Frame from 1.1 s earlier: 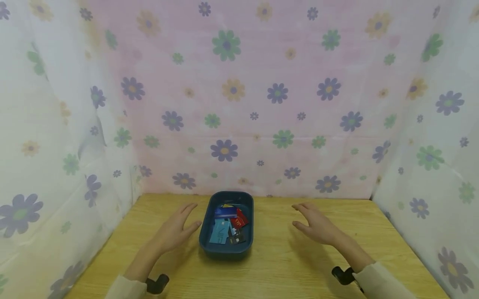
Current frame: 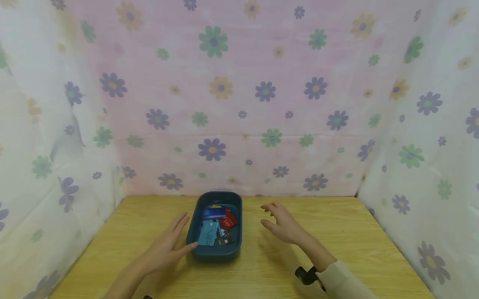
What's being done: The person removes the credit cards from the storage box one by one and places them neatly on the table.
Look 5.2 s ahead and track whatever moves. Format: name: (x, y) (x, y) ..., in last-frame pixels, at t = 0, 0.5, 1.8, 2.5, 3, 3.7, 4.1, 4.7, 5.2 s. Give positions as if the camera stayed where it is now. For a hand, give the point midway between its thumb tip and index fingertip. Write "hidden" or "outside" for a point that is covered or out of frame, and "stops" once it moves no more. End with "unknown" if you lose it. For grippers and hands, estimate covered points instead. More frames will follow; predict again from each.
left hand: (189, 227) (193, 230) (197, 231) stops
right hand: (256, 214) (244, 217) (224, 215) (219, 210) (214, 211) (213, 213) (215, 212) stops

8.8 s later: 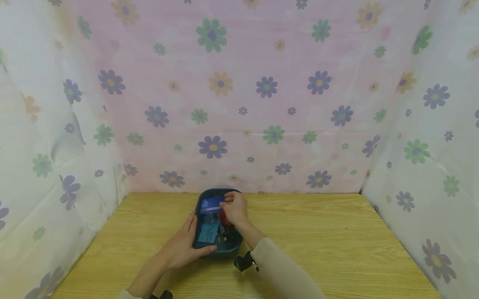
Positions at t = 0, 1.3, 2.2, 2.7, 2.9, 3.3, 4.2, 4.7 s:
dark blue credit card: (213, 205) (222, 204) (230, 205) (237, 205) (239, 206) (242, 207) (249, 206) (254, 205)
right hand: (217, 200) (226, 200) (234, 200) (241, 200) (244, 201) (248, 201) (254, 202) (259, 201)

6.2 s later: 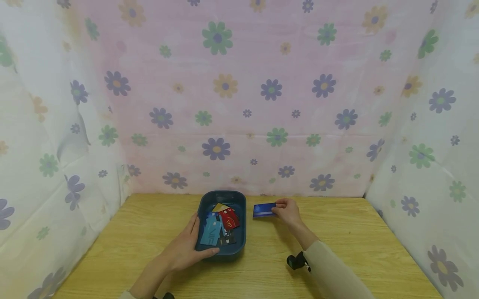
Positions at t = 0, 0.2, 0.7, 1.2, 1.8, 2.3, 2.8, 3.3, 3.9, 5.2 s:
right hand: (269, 206) (269, 206) (267, 209) (265, 209) (262, 212) (260, 214) (260, 212) (260, 212) (265, 209) (253, 215)

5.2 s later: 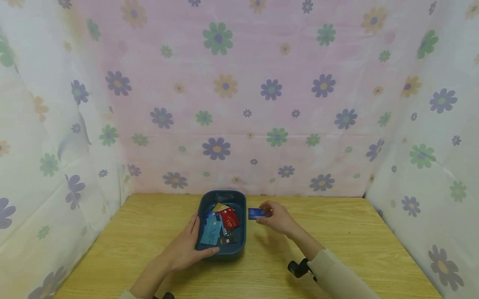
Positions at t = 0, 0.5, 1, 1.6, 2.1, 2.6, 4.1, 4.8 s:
right hand: (253, 215) (243, 217) (233, 219) (216, 224) (210, 226) (208, 225) (209, 229) (211, 230)

